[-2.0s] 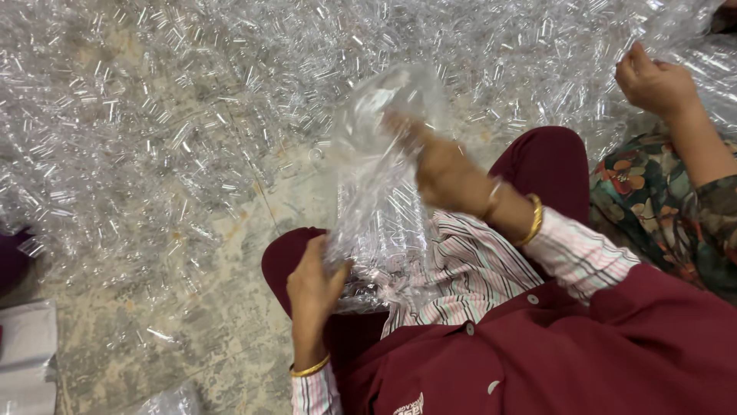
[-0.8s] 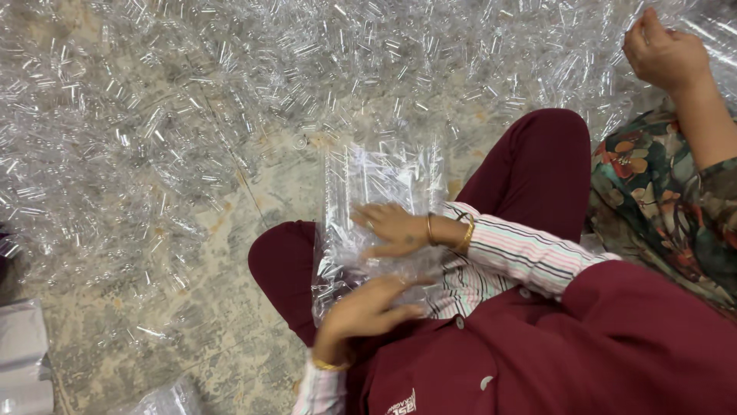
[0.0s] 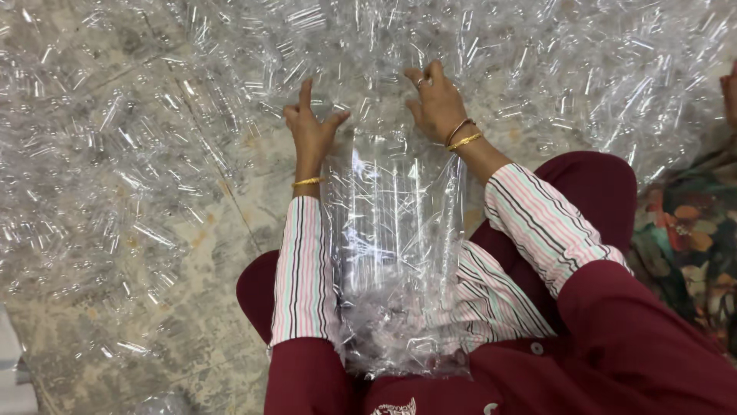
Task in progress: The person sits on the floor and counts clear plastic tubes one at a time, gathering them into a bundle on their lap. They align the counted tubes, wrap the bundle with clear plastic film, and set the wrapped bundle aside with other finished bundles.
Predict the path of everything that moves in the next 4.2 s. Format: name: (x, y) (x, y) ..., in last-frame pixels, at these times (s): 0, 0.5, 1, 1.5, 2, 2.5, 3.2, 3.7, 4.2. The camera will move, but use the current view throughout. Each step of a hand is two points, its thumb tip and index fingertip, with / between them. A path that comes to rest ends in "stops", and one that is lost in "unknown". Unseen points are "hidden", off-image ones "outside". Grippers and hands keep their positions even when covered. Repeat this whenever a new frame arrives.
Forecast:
row of clear plastic tubes: hidden (374, 104) (385, 105) (387, 113) (386, 92) (397, 72) (479, 73) (492, 62) (498, 40)
left hand: (346, 113)/(308, 76) (323, 109)/(323, 93) (338, 101)/(323, 80) (352, 112)/(340, 84) (371, 116)/(339, 79) (329, 112)/(330, 96) (389, 119)/(378, 109) (409, 75)/(402, 58) (399, 70)/(404, 44)
right hand: (411, 103)/(406, 72) (377, 116)/(380, 88) (381, 100)/(374, 90) (375, 113)/(375, 108) (398, 79)/(374, 62) (405, 74)/(401, 67) (504, 78)/(461, 59) (529, 49)/(463, 54) (507, 30)/(483, 36)

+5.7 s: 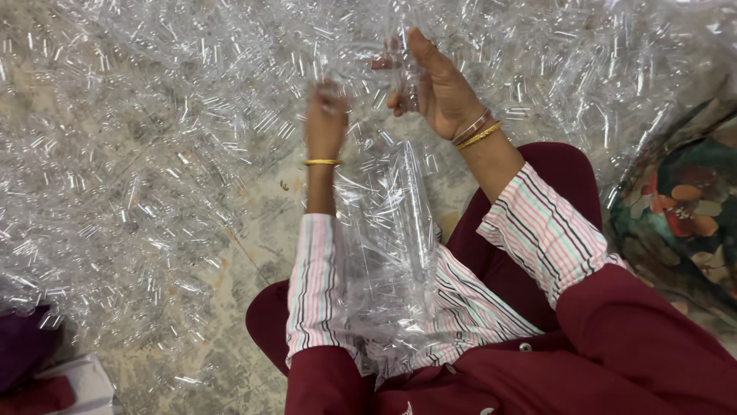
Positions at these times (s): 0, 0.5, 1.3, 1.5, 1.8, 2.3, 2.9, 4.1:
clear plastic bag of tubes: (386, 251) (386, 251) (386, 251) (386, 251) (386, 251) (386, 251) (365, 291) (348, 279)
row of clear plastic tubes: (405, 60) (408, 61) (396, 71) (364, 100) (387, 76) (287, 162) (330, 318) hidden
left hand: (354, 96)/(336, 84) (368, 117)/(362, 107) (329, 148)/(274, 59) (348, 175)/(311, 85) (241, 134)/(238, 70) (196, 196)/(207, 151) (320, 335)/(296, 305) (349, 315)/(318, 316)
right hand: (422, 35)/(392, 46) (423, 34)/(397, 44) (411, 50)/(383, 65) (382, 107)/(363, 91) (407, 55)/(363, 84) (366, 163)/(344, 159) (334, 283)/(315, 304) outside

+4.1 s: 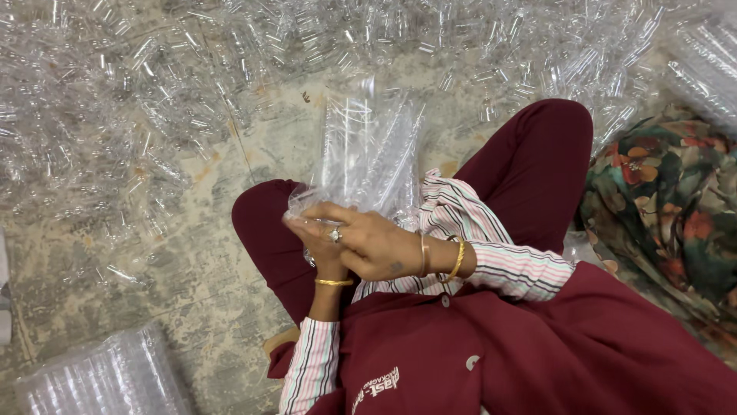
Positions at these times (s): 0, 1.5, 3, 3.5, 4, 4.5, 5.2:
clear plastic bag of tubes: (359, 173) (375, 178) stops
row of clear plastic tubes: hidden hidden (375, 48) (382, 57) (369, 41) (350, 67) (350, 55)
left hand: (348, 213)/(316, 208) (212, 89)/(186, 93) (323, 71)/(309, 49) (316, 94)/(317, 74) (359, 108)/(371, 78) (318, 65)/(319, 37) (346, 51)/(347, 30)
right hand: (352, 252)/(295, 223) (398, 101)/(394, 91) (377, 43)/(385, 36) (377, 47)/(376, 43) (384, 29)/(374, 18) (354, 84)/(349, 48) (361, 76)/(360, 79)

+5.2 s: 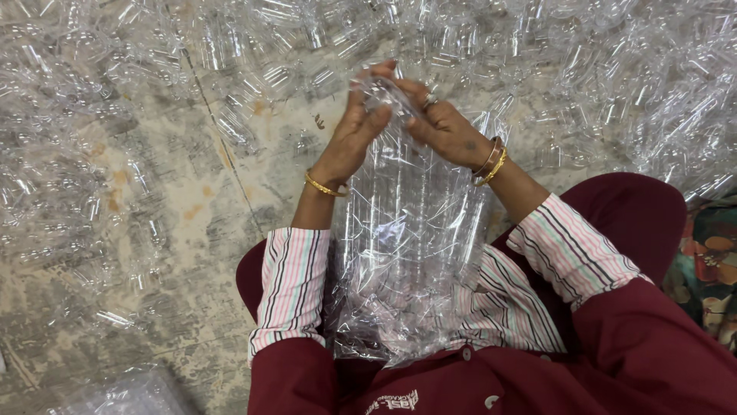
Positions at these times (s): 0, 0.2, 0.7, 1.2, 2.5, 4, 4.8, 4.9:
row of clear plastic tubes: (389, 99) (401, 99) (426, 80) (469, 67) (479, 54) (353, 354) (370, 323) (381, 314)
left hand: (389, 112)/(388, 68) (360, 103)/(364, 63) (326, 45)/(302, 7) outside (342, 81)/(320, 53) (287, 397)/(266, 374) (335, 355)/(312, 333) (350, 342)/(328, 323)
right hand: (401, 125)/(396, 119) (415, 114)/(400, 98) (452, 72)/(415, 65) (507, 32)/(455, 29) (513, 29)/(455, 27) (428, 333)/(432, 292) (436, 308)/(387, 295) (421, 319)/(370, 310)

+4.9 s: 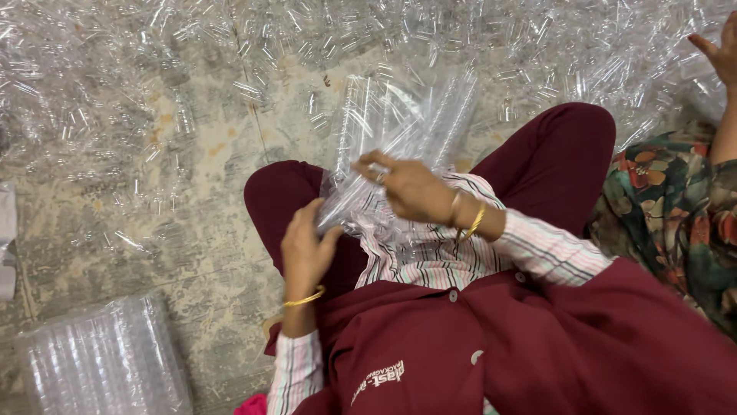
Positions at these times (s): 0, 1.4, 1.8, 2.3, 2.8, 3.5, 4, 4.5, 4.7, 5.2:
clear plastic bag of tubes: (386, 167) (393, 153) stops
row of clear plastic tubes: hidden hidden hidden (405, 14) (387, 51) (406, 31) (378, 42) (365, 45) (371, 62) (387, 41)
left hand: (336, 228)/(319, 204) (307, 104)/(287, 119) (328, 49)/(308, 41) (378, 55)/(379, 32) (347, 26)/(360, 35) (363, 53)/(365, 28) (369, 44)/(351, 24) (348, 24)/outside (347, 45)/(341, 19) (306, 63)/(276, 38)
right hand: (395, 185)/(353, 162) (417, 57)/(424, 41) (423, 78)/(413, 41) (408, 13)/(407, 7) (374, 53)/(374, 19) (408, 22)/(406, 9) (382, 48)/(377, 50) (379, 70)/(365, 44) (381, 53)/(369, 66) (398, 27)/(372, 39)

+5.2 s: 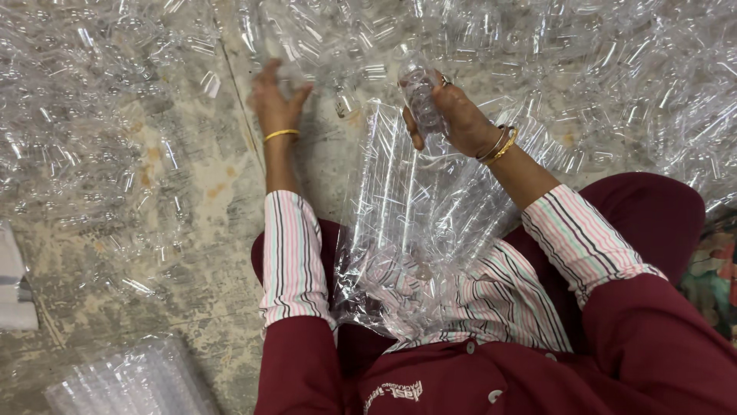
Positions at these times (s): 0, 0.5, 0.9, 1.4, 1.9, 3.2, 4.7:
row of clear plastic tubes: (421, 98) (431, 92) (398, 123) (435, 79) (440, 72) (340, 217) hidden
left hand: (313, 84)/(273, 54) (392, 101)/(381, 59) (400, 177)/(378, 58) (305, 63)/(295, 20) (291, 71)/(291, 30) (240, 284)/(200, 219) (391, 222)/(377, 209)
right hand: (439, 89)/(401, 87) (456, 67)/(404, 77) (428, 123)/(407, 139) (459, 65)/(412, 79) (463, 54)/(417, 64) (405, 230)/(394, 192) (406, 320)/(352, 324)

